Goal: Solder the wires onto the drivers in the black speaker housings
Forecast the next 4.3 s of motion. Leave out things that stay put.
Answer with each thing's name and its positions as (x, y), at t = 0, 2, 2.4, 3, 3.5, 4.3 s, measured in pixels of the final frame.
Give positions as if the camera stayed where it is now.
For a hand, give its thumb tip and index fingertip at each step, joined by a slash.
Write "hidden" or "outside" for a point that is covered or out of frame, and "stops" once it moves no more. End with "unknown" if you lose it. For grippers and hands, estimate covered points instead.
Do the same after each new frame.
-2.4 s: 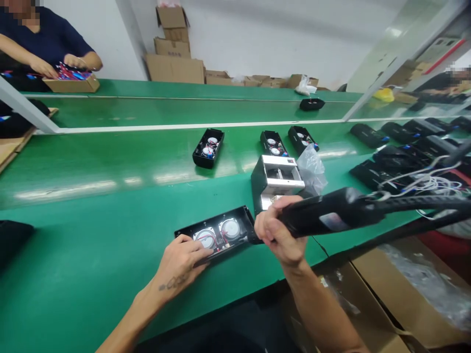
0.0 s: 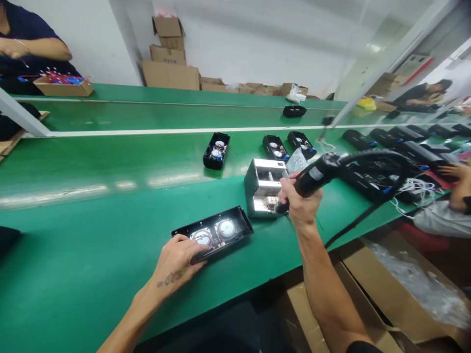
black electric screwdriver: (309, 180) hidden (280, 211) (276, 200) (273, 193) (273, 193)
black speaker housing with two drivers: (213, 235) (186, 234) (191, 232) (173, 165) stops
black speaker housing with two drivers: (12, 241) (12, 241) (12, 241) (12, 241) outside (175, 248)
left hand: (203, 256)/(208, 250) (203, 255)/(198, 260) (202, 250)/(201, 234) (147, 189)/(139, 177) (121, 274)/(118, 249) (176, 274)/(183, 262)

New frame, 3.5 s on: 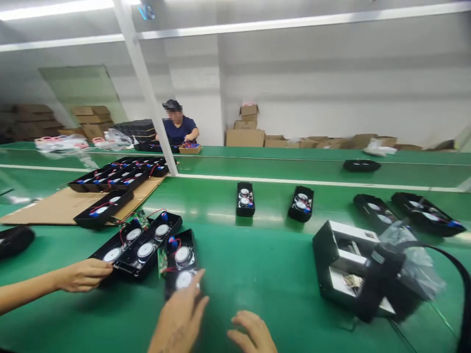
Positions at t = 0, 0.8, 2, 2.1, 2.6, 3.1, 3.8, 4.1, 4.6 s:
black speaker housing with two drivers: (181, 265) (272, 296) (272, 293) (272, 293) (269, 281) (268, 281) (265, 282) stops
left hand: (201, 294)/(204, 270) (244, 322)/(253, 311) (253, 317)/(258, 309) (252, 317)/(259, 308) (260, 303)/(252, 289) (259, 291)/(249, 279) stops

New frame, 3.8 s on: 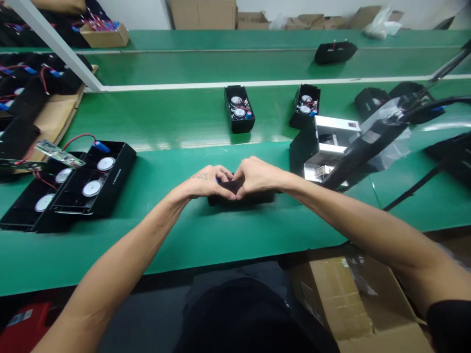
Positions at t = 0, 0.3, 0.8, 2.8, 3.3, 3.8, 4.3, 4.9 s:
black electric screwdriver: (362, 150) (362, 150) (362, 150) (362, 150) (372, 142) (396, 160) (447, 125) (340, 162)
black speaker housing with two drivers: (241, 189) (241, 191) (241, 191) (240, 190) (250, 201) (248, 204) (253, 199) (248, 200)
left hand: (236, 199)/(227, 190) (235, 200)/(228, 190) (236, 200)/(227, 190) (237, 196)/(225, 190) (233, 217)/(235, 216) (230, 215)/(235, 216) (240, 212)/(242, 213) (244, 216)/(249, 211)

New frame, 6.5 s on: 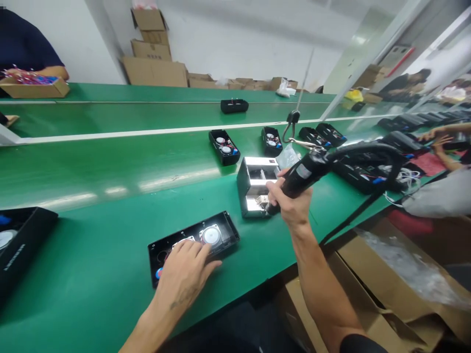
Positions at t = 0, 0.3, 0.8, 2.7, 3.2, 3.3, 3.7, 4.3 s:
black electric screwdriver: (302, 176) (302, 201) (260, 212) (272, 192) stops
black speaker housing with two drivers: (194, 247) (194, 247) (190, 246) (163, 185) (144, 160) stops
black speaker housing with two drivers: (18, 250) (18, 250) (18, 250) (18, 250) (18, 250) outside (91, 258) (200, 248)
left hand: (217, 258)/(209, 253) (215, 255)/(209, 260) (216, 256)/(209, 259) (164, 212)/(167, 199) (76, 237)/(69, 218) outside (135, 256)/(133, 236) (119, 288)/(127, 276)
right hand: (267, 183)/(279, 176) (264, 205)/(275, 195) (223, 224)/(234, 212) (260, 233)/(271, 223) unknown

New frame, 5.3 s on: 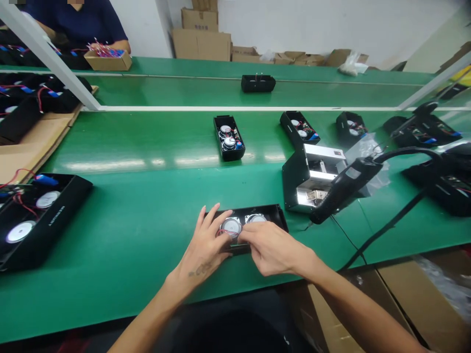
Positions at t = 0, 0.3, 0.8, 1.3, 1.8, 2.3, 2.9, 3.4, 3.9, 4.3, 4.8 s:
black electric screwdriver: (344, 188) (344, 188) (344, 188) (344, 188) (344, 188) (344, 188) (344, 188) (357, 199) (413, 178) (401, 225) hidden
black speaker housing with two drivers: (247, 227) (247, 229) (239, 216) (239, 218) (239, 217) (241, 218) (248, 220) (245, 226) (254, 223) (252, 225) (244, 225)
left hand: (229, 247)/(231, 240) (229, 246)/(236, 241) (232, 225)/(223, 216) (233, 226)/(224, 218) (233, 226)/(224, 216) (233, 228)/(225, 219) (230, 240)/(226, 233) (225, 240)/(228, 241) (238, 237)/(241, 238) (240, 240)/(245, 239) (242, 241)/(248, 236)
right hand: (254, 248)/(242, 247) (246, 250)/(237, 245) (238, 221)/(237, 213) (236, 225)/(238, 216) (234, 226)/(237, 219) (235, 226)/(238, 220) (297, 206)/(304, 192) (324, 200)/(333, 195) (352, 175)/(369, 170) (304, 236)/(321, 196) unknown

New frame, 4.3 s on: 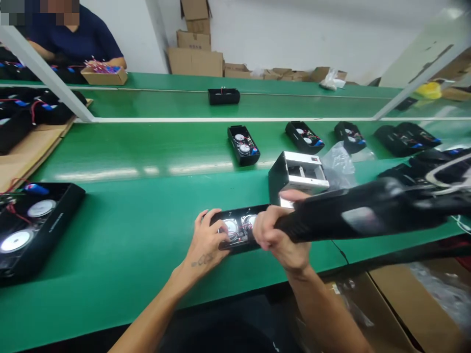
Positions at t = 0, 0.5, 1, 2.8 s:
black speaker housing with two drivers: (239, 228) (229, 228) (226, 226) (231, 232)
left hand: (228, 244)/(232, 243) (229, 244)/(235, 240) (229, 241)/(237, 234) (247, 246)/(239, 247)

